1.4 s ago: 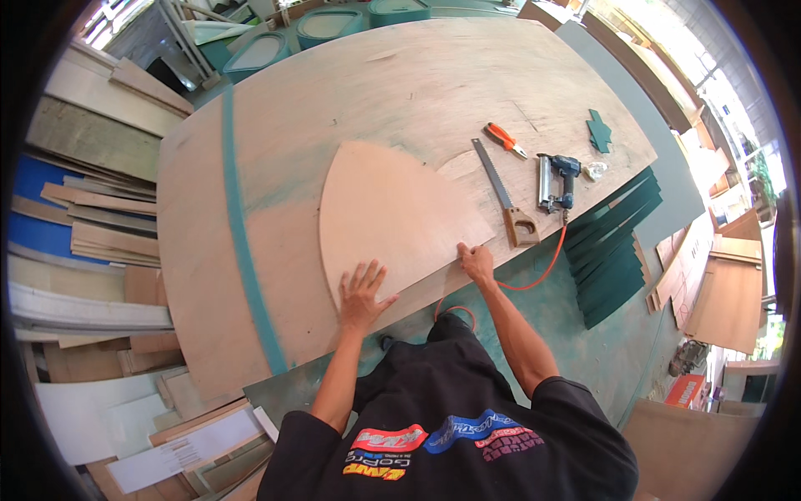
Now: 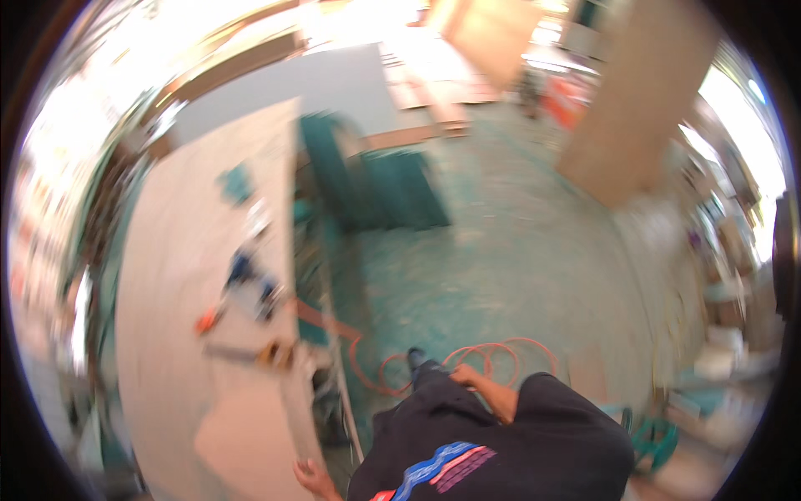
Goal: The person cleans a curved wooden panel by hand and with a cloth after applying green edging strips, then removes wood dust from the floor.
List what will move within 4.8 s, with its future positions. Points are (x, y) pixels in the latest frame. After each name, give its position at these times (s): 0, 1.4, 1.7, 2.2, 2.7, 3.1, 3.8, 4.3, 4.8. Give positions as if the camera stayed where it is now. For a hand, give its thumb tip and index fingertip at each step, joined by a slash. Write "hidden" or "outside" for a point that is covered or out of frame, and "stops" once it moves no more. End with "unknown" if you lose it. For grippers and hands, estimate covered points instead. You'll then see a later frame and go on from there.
left hand: (309, 461)/(296, 460) (398, 349)/(394, 343) (400, 341)/(396, 334) (379, 363)/(375, 361) (369, 370)/(365, 367) (364, 356)/(361, 353) (366, 336)/(363, 334) (371, 340)/(364, 337) (358, 345)/(352, 340)
right hand: (444, 378)/(450, 377) (442, 418)/(440, 420) (459, 416)/(456, 418) (451, 406)/(448, 408) (458, 386)/(458, 386) (450, 382)/(452, 381) (449, 390)/(451, 390) (442, 394)/(441, 400) (459, 385)/(458, 391)

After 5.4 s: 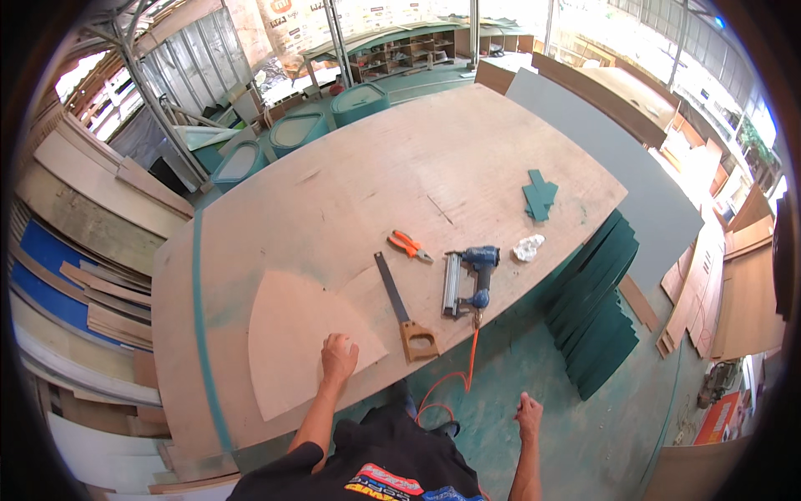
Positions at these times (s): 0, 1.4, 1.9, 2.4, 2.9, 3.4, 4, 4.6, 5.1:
curved plywood panel: (304, 341) (294, 319) (294, 323) (303, 327) (311, 327) (306, 336) (305, 346) stops
orange-handled pliers: (409, 247) (411, 246) (425, 235) stops
green edging strip: hidden hidden hidden hidden (538, 205) (393, 312) (367, 364) (370, 371) (359, 372)
left hand: (358, 346)/(349, 336) (373, 348)/(354, 331) (370, 346)/(354, 329) (363, 346)/(349, 328) (363, 344)/(350, 327) (358, 343)/(345, 327) (328, 395)/(319, 383) (347, 390)/(335, 384) (328, 384)/(326, 389)
right hand: (522, 396)/(517, 406) (409, 242)/(424, 236) (400, 254)/(402, 249) (515, 242)/(526, 240) (550, 217)/(556, 222) (411, 329)/(417, 328) (399, 361)/(395, 355) (398, 358)/(397, 346) (384, 363)/(387, 354)

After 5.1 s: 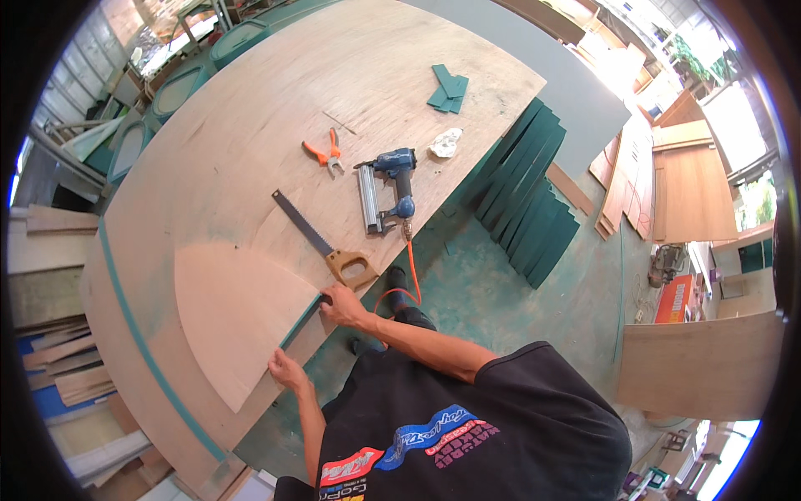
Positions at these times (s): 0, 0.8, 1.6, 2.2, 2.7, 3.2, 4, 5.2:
green edging strip: (302, 322) (402, 178) (409, 119) stops
green edging strip: hidden hidden (446, 72) (373, 122) (373, 122) (373, 122) (371, 120) (258, 369)
green edging strip: hidden hidden hidden (412, 104) (412, 104) (412, 104) (411, 102) (300, 305)
green edging strip: hidden hidden (461, 89) (438, 92) (450, 98) (458, 90) (467, 87) (467, 87)
left hand: (277, 347)/(277, 353) (288, 297)/(280, 301) (285, 310)/(263, 309) (281, 312)/(261, 312) (398, 358)/(389, 360) (421, 186)/(416, 191) (395, 123)/(365, 122) (259, 351)/(257, 390)
right hand: (322, 305)/(323, 294) (438, 190)/(432, 194) (430, 101)/(455, 95) (439, 105)/(442, 102) (434, 120)/(447, 102) (454, 115)/(456, 101) (427, 109)/(426, 108) (326, 285)/(299, 274)

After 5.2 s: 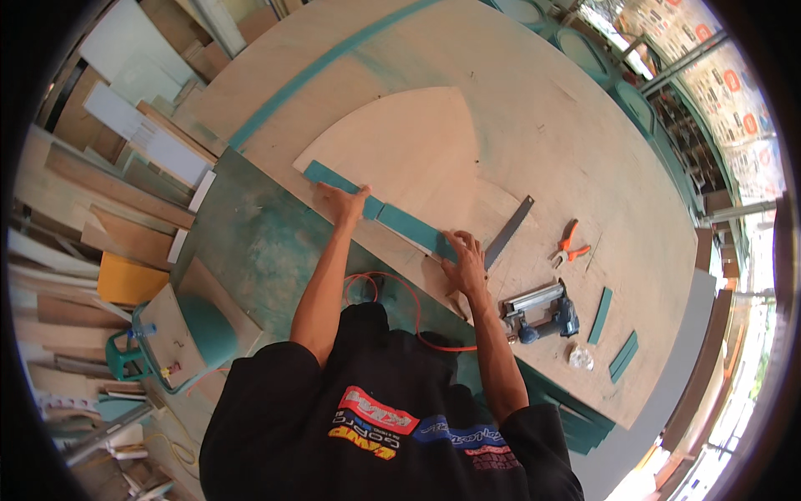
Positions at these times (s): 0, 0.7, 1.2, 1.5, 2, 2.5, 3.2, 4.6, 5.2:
green edging strip: (342, 189) (319, 175) (329, 181) (325, 181) (316, 173) (446, 288) (604, 320) hidden hidden
green edging strip: (418, 232) (404, 231) (404, 232) (403, 233) (393, 226) (494, 286) (604, 314) hidden hidden
left hand: (362, 189)/(315, 187) (320, 169)/(284, 152) (326, 173)/(290, 157) (324, 173)/(287, 158) (295, 155)/(289, 152) (442, 246)/(443, 238) (521, 336)/(517, 335) (521, 355)/(539, 343) (529, 338)/(544, 337)
right hand: (446, 262)/(454, 233) (433, 251)/(446, 263) (435, 252)/(446, 264) (437, 252)/(445, 262) (409, 260)/(429, 238) (473, 332)/(499, 315) (589, 347)/(605, 342) (421, 406)/(422, 409) (400, 410)/(403, 416)

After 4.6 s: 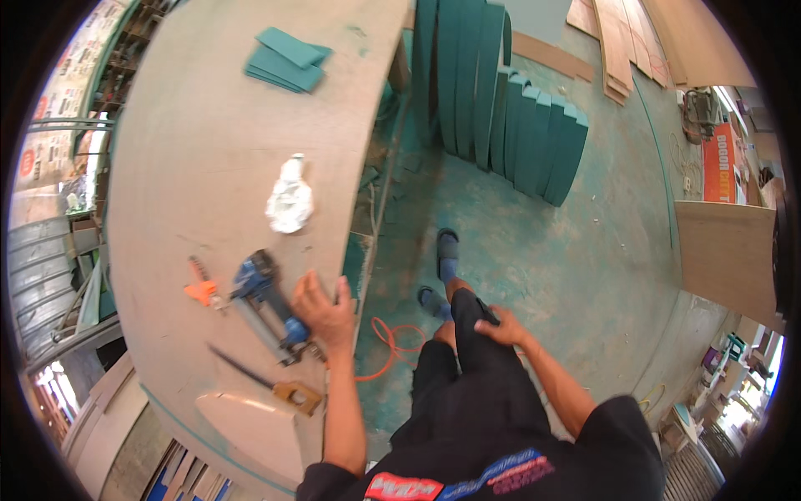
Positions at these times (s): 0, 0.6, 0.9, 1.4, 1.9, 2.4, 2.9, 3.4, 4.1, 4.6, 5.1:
left hand: (340, 281)/(310, 272) (312, 289)/(293, 282) (305, 295)/(293, 285) (305, 296)/(294, 283) (310, 294)/(297, 280) (317, 294)/(299, 277) (313, 291)/(300, 273) (317, 291)/(301, 278) (393, 280)/(380, 287) (357, 287)/(348, 301) (351, 297)/(340, 305)
right hand: (478, 326)/(492, 304) (504, 315)/(514, 303) (507, 313)/(517, 300) (505, 311)/(516, 301) (506, 310)/(518, 302) (506, 311)/(516, 306) (507, 308)/(515, 303) (507, 305)/(516, 294) (441, 224)/(447, 206) (399, 196)/(403, 175) (394, 222)/(389, 194)

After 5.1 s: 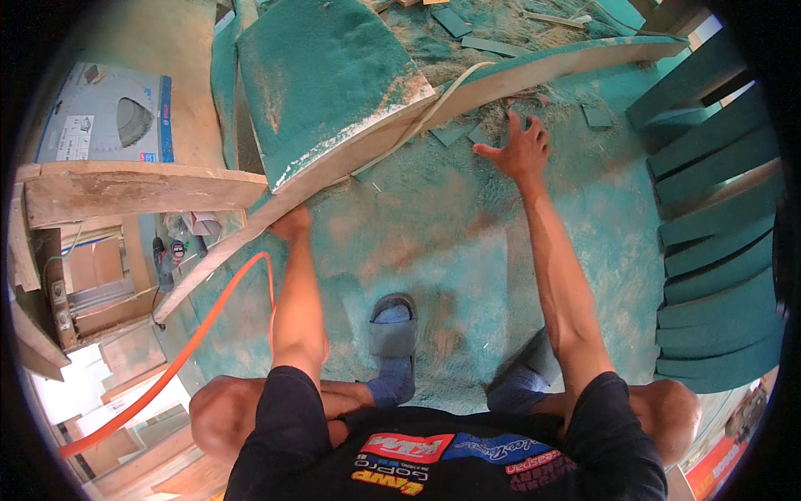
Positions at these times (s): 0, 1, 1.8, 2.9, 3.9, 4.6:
left hand: (295, 197)/(273, 194) (307, 191)/(284, 194) (397, 165)/(361, 151) (420, 148)/(385, 130) (429, 156)/(399, 135) (496, 222)/(453, 194)
right hand: (473, 153)/(512, 109) (453, 147)/(471, 101) (464, 178)/(466, 145) (487, 172)/(516, 141) (520, 153)/(549, 148) (574, 128)/(601, 125)

